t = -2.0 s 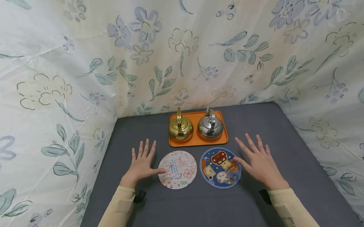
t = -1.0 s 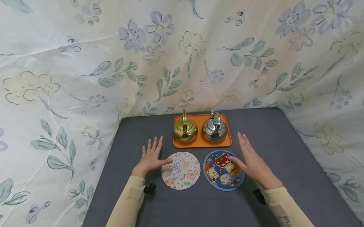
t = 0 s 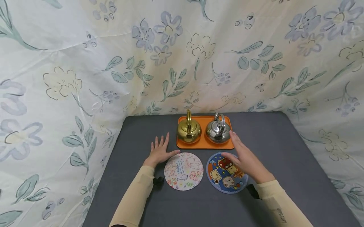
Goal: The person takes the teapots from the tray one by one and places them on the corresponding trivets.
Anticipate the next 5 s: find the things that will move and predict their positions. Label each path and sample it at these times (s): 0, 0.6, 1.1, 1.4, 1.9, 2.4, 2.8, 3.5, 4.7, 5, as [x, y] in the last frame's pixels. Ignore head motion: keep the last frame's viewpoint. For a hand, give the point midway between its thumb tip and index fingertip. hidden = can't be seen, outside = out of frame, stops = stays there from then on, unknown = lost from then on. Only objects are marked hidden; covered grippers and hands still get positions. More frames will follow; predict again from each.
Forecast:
right hand: [227, 142] [219, 139] [214, 137] [212, 136] [209, 132] [204, 131] [201, 131] [195, 127] [188, 119] [188, 118]

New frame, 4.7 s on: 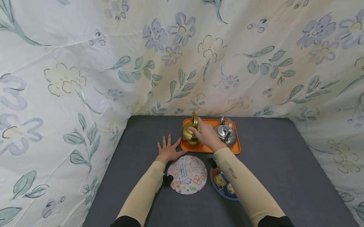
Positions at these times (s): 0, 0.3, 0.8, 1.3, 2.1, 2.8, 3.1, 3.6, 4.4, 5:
gold teapot: [192, 132] [192, 132] [193, 131] [193, 131] [193, 131] [193, 135] [194, 136] [193, 138] [193, 143] [193, 149]
right hand: [195, 122] [195, 121] [196, 121] [196, 122] [198, 122] [199, 125] [200, 124] [199, 127] [201, 132] [200, 138]

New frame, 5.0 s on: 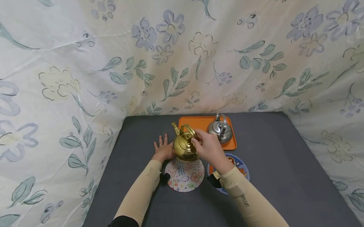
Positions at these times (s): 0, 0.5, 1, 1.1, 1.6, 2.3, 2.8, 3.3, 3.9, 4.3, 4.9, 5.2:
gold teapot: [186, 146] [186, 151] [186, 156] [185, 157] [185, 161] stops
right hand: [193, 135] [193, 141] [191, 148] [191, 149] [190, 153] [189, 152] [190, 153] [191, 151] [213, 125] [221, 116] [227, 114] [226, 115]

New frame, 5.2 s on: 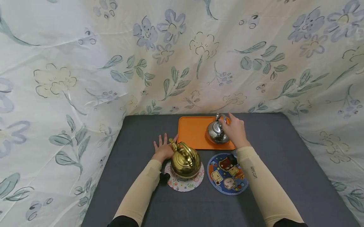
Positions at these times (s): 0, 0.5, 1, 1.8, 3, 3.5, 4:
silver teapot: [219, 131] [218, 131] [218, 130] [222, 130] [222, 136] [224, 148] [223, 162]
right hand: [226, 116] [224, 120] [224, 119] [231, 119] [233, 127] [234, 139] [233, 154]

